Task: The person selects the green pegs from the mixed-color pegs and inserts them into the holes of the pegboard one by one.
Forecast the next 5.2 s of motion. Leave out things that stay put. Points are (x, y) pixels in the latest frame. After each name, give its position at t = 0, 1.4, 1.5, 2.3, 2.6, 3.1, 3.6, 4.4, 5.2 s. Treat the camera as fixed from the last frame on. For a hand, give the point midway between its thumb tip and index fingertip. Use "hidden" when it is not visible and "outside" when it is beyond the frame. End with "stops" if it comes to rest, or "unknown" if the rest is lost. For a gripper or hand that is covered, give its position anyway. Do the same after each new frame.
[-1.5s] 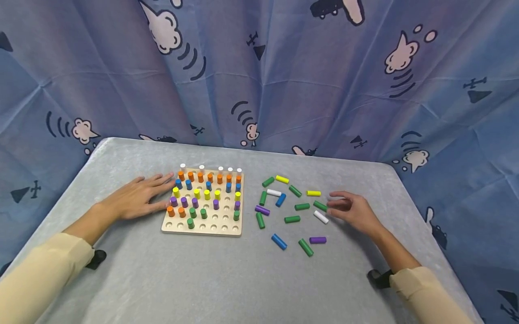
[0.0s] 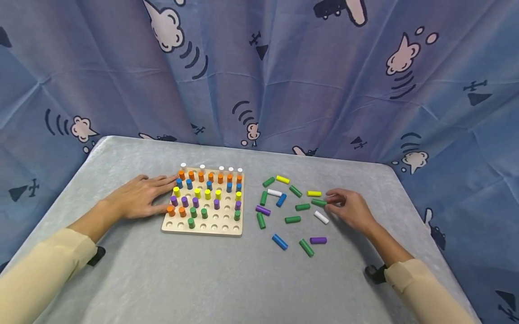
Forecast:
green peg: (319, 202) (309, 192) (304, 193) (261, 209) (252, 213) (243, 222) (238, 225) stops
right hand: (335, 201) (321, 185) (316, 185) (271, 199) (260, 205) (250, 214) (246, 217) (262, 211) (311, 205)

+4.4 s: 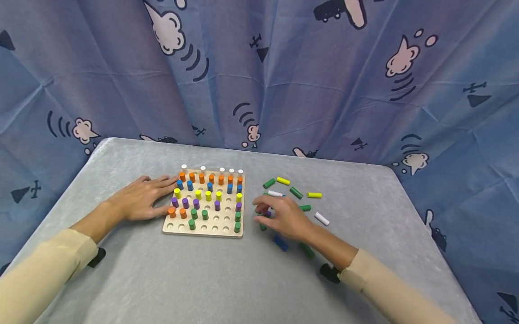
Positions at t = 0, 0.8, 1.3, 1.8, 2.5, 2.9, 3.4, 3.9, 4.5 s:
green peg: (305, 208) (305, 208) (304, 208) (303, 208) (299, 204) (295, 204) (272, 202) (245, 203) (231, 209)
right hand: (262, 213) (312, 206) (314, 207) (316, 204) (306, 199) (301, 200) (278, 197) (253, 198) (239, 202)

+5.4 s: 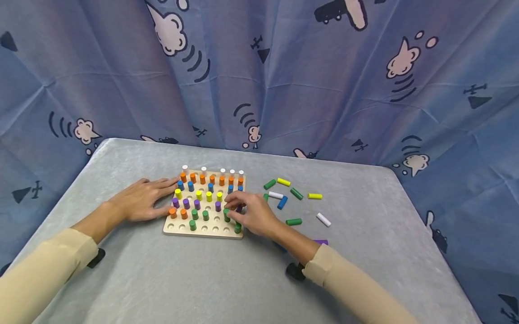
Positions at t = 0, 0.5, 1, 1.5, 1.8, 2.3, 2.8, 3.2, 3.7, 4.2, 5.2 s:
green peg: (294, 221) (294, 221) (294, 221) (294, 221) (294, 221) (295, 220) (291, 217) (287, 217) (270, 210) (243, 211) (227, 224)
right hand: (234, 209) (247, 205) (287, 206) (303, 216) (307, 219) (307, 217) (301, 211) (295, 211) (278, 203) (251, 204) (235, 218)

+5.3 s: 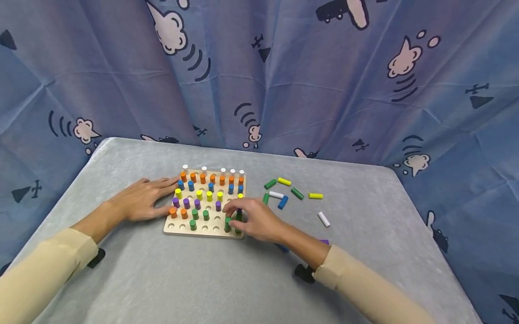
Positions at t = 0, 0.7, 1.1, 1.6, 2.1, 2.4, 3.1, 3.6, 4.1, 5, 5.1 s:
green peg: (308, 251) (308, 251) (308, 251) (308, 251) (308, 251) (308, 251) (306, 248) (304, 243) (302, 242) (298, 235) (297, 235)
right hand: (235, 219) (234, 221) (237, 221) (265, 216) (297, 227) (310, 235) (310, 243) (306, 240) (308, 240) (306, 231) (304, 231)

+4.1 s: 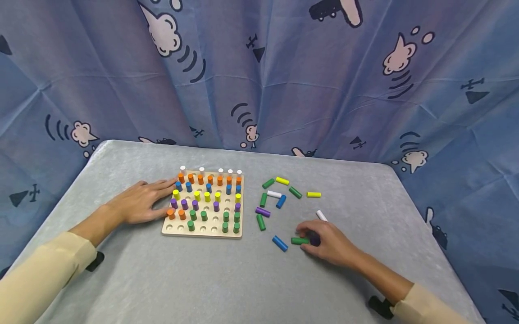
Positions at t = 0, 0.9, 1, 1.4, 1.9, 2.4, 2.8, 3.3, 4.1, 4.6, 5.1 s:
green peg: (300, 241) (296, 234) (295, 234) (286, 233) (260, 219) (239, 208) (227, 206) (217, 210) (215, 214) stops
right hand: (306, 238) (304, 229) (302, 229) (290, 227) (263, 215) (245, 203) (231, 203) (222, 206) (221, 210) (224, 209) (275, 186)

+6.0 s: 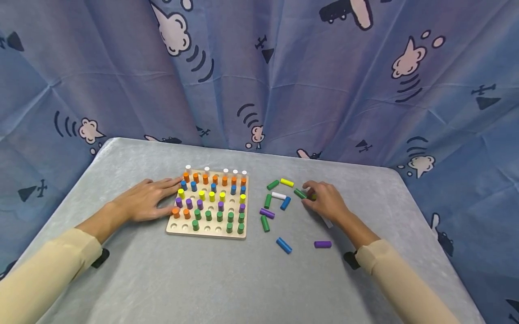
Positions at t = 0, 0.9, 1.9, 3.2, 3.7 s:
green peg: (300, 193) (305, 196) (270, 199) (219, 223) (218, 226)
right hand: (311, 195) (311, 188) (276, 192) (226, 217) (224, 222)

